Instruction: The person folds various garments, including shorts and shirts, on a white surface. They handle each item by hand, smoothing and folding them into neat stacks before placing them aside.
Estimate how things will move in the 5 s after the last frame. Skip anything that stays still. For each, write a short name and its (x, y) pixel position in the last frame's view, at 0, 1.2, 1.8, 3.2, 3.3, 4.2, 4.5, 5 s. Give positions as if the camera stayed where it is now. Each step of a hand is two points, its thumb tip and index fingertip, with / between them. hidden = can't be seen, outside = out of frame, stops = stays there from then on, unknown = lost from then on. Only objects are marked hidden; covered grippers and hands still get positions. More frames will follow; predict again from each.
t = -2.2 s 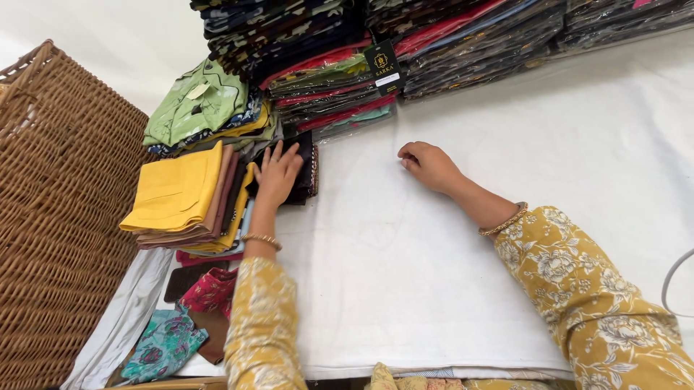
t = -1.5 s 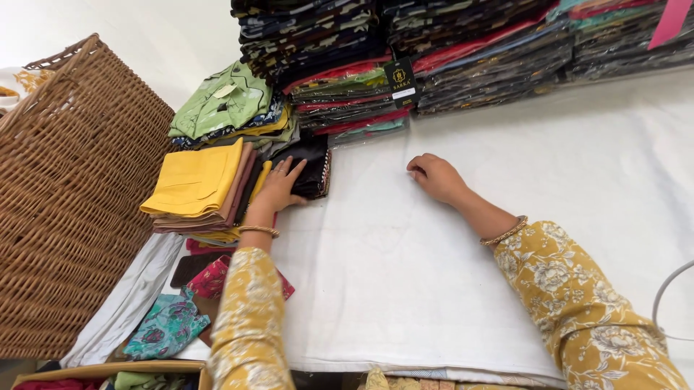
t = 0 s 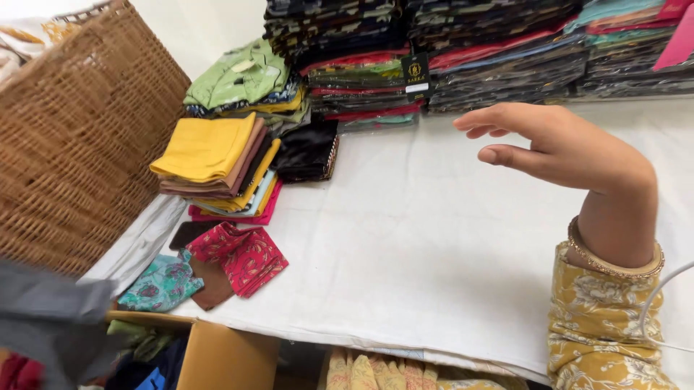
grey cargo trousers: hidden (471, 180) (463, 184) (483, 196) (487, 197) (484, 163) (479, 160) (470, 206)
right hand: (480, 159)/(461, 125) outside (548, 147)/(549, 126) (645, 175)/(686, 165) (667, 177)/outside outside outside (669, 174)/(641, 169)

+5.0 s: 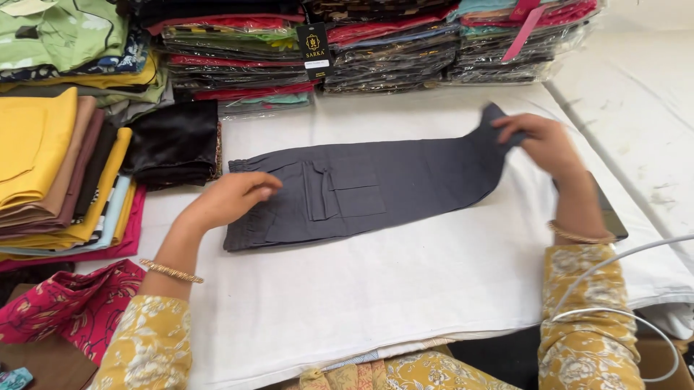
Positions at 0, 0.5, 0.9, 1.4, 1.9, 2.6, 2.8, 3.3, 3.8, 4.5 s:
grey cargo trousers: (369, 184) (346, 188) (348, 187) (345, 181) (304, 183) (288, 187) (285, 190) (311, 183) (162, 15) outside
left hand: (270, 191)/(279, 184) (309, 187)/(317, 176) (320, 199)/(325, 182) (374, 242)/(381, 210) (246, 137)/(272, 142) (252, 183)/(238, 155) (252, 192)/(225, 154) (274, 191)/(267, 152) (48, 22)/outside outside
right hand: (518, 146)/(502, 143) (413, 153)/(396, 138) (450, 149)/(455, 142) (445, 154)/(453, 153) (308, 128)/(305, 112) (312, 200)/(297, 177) (306, 205)/(291, 181) (334, 149)/(334, 131) (336, 156)/(333, 147) (165, 306)/(139, 297)

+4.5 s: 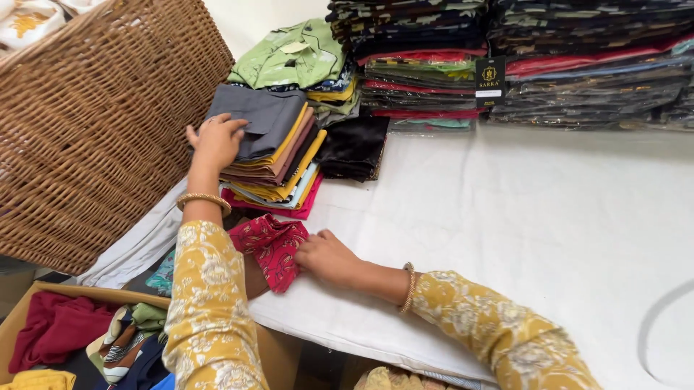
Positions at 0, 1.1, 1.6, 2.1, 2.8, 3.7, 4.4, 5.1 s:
red floral cloth: (271, 247) (471, 206) (531, 190) (522, 190) (531, 168) (498, 212) (505, 218) (511, 237)
left hand: (248, 137)/(249, 124) (444, 158)/(447, 159) (419, 146)/(429, 137) (432, 166)/(436, 159) (400, 137)/(404, 132) (421, 138)/(424, 121) (413, 214)/(404, 203) (369, 263)/(381, 234)
right hand: (307, 273)/(294, 260) (506, 164)/(509, 158) outside outside/(689, 111) outside (647, 145)/(652, 126) (639, 252)/(633, 216) outside

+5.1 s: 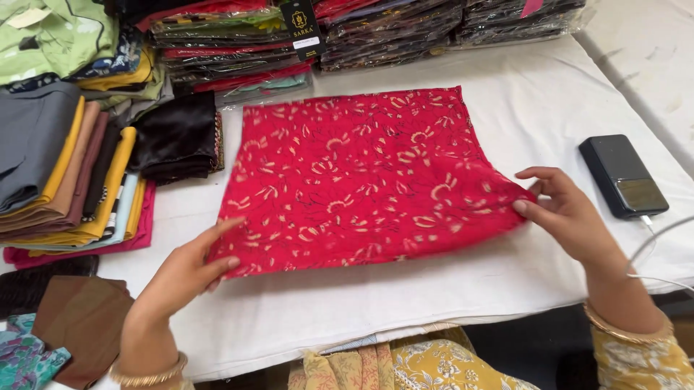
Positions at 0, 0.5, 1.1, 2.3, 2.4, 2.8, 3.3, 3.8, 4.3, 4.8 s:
red floral cloth: (363, 184) (375, 198) (369, 181) (365, 158) (366, 158) (369, 153) (372, 151) (371, 148) (374, 147) (368, 142)
left hand: (242, 262)/(245, 226) (225, 305)/(247, 294) (242, 241)/(247, 240) (251, 140)/(252, 132) (259, 141)/(258, 128) (255, 130)/(251, 113) (269, 143)/(266, 133) (275, 135)/(267, 131) (278, 132)/(276, 128) (249, 114)/(245, 114)
right hand: (516, 208)/(513, 182) (557, 250)/(536, 239) (548, 217)/(543, 205) (452, 106)/(455, 94) (451, 105)/(452, 93) (463, 90)/(465, 83) (461, 101)/(460, 95) (470, 96)/(467, 92) (468, 97)/(467, 93) (483, 77)/(483, 72)

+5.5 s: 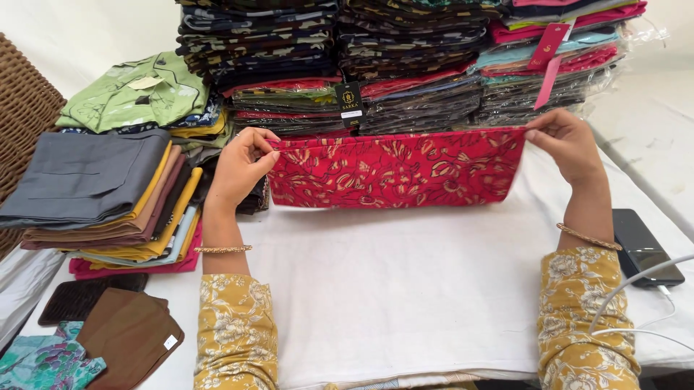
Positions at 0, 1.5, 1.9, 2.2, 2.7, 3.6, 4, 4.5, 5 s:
red floral cloth: (396, 169) (392, 210) (392, 210) (392, 210) (392, 201) (394, 186) (393, 181) (393, 199) (398, 207)
left hand: (276, 153)/(268, 153) (363, 208)/(361, 187) (361, 222)/(347, 198) (348, 250)/(359, 225) (290, 225)/(302, 217) (301, 185)/(290, 181) (291, 177)/(295, 170) (284, 212)/(295, 211) (410, 238)/(408, 213)
right hand: (529, 135)/(532, 126) (402, 201)/(405, 180) (421, 207)/(428, 185) (444, 254)/(439, 218) (509, 212)/(499, 207) (470, 166)/(474, 159) (478, 163)/(477, 152) (509, 203)/(495, 196) (515, 196)/(502, 187)

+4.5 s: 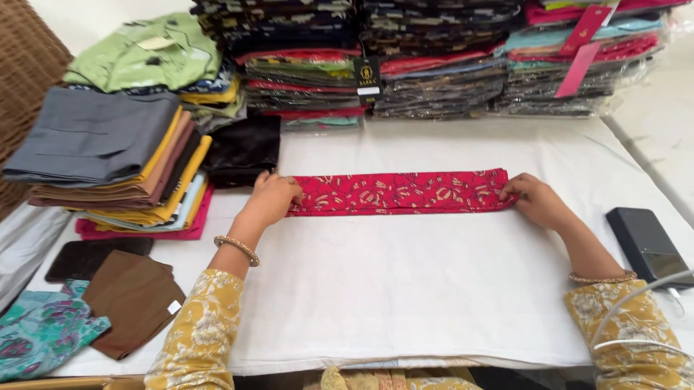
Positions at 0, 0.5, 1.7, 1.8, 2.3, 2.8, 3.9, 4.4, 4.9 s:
red floral cloth: (399, 193) (403, 201) (346, 190) (344, 194) (401, 179) (376, 191) (367, 192) (332, 171) (220, 145)
brown cloth with white sticker: (132, 301) (132, 301) (132, 301) (132, 301) (132, 301) (132, 301) (132, 301) (132, 301) (116, 299)
left hand: (288, 199)/(298, 199) (414, 234)/(413, 208) (416, 218)/(403, 209) (397, 197)/(378, 187) (399, 205)/(383, 179) (349, 179)/(354, 173) (346, 191)/(345, 158) (205, 145)/(198, 106) (162, 293)/(140, 297)
right hand: (517, 204)/(503, 197) (523, 198)/(511, 188) (371, 162)/(359, 146) (395, 162)/(400, 156) (442, 160)/(447, 153) (373, 163)/(379, 160) (373, 187)/(368, 181) (334, 160)/(334, 151) (235, 180)/(227, 158)

